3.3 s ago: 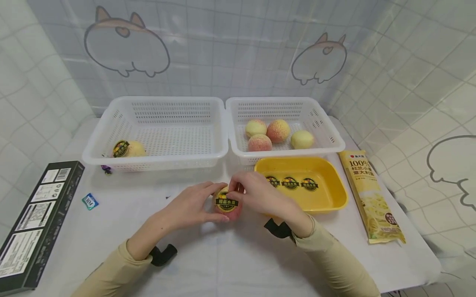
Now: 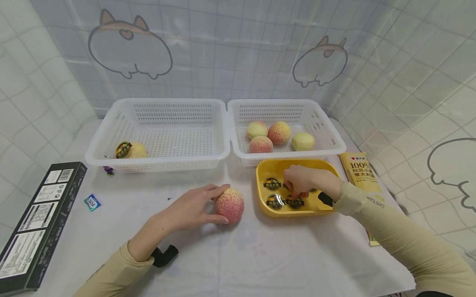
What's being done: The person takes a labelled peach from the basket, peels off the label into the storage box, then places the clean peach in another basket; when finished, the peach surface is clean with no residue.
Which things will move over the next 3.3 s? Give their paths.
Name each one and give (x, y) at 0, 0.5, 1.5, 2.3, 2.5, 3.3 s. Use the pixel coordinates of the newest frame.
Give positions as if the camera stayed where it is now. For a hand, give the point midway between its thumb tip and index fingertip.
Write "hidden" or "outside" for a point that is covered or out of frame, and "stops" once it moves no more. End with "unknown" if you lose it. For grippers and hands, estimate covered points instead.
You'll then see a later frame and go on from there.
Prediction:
pink-red peach: (229, 206) (229, 206) (228, 205) (228, 212) (228, 213) (267, 130)
left hand: (222, 205) (222, 205) (219, 205) (106, 139) (87, 142) (89, 144)
right hand: (288, 199) (290, 199) (227, 195) (221, 214) (221, 217) (257, 131)

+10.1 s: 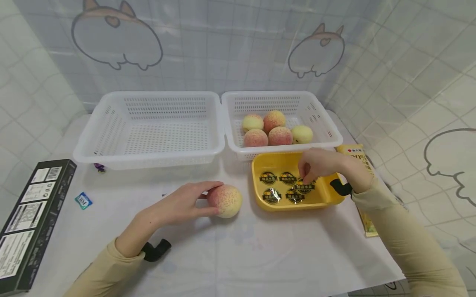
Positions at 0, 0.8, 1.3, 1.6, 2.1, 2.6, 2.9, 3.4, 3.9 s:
yellow peach with pink blush: (225, 201) (225, 201) (225, 201) (225, 202) (225, 202) (224, 201) (223, 201) (222, 205) (223, 212)
black and gold fruit label: (304, 186) (313, 196) stops
left hand: (214, 200) (214, 200) (214, 200) (215, 200) (214, 200) (213, 200) (213, 200) (193, 186) (90, 138)
right hand: (298, 183) (310, 190) (306, 193) (306, 192) (302, 181) (240, 179) (221, 193) (218, 204) (215, 214)

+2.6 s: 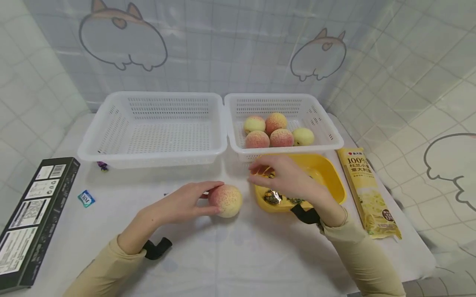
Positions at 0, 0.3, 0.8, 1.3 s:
yellow peach with pink blush: (225, 201) (224, 201) (224, 204) (224, 211)
left hand: (215, 199) (215, 200) (196, 185) (94, 137)
right hand: (242, 179) (223, 193) (219, 204) (217, 214)

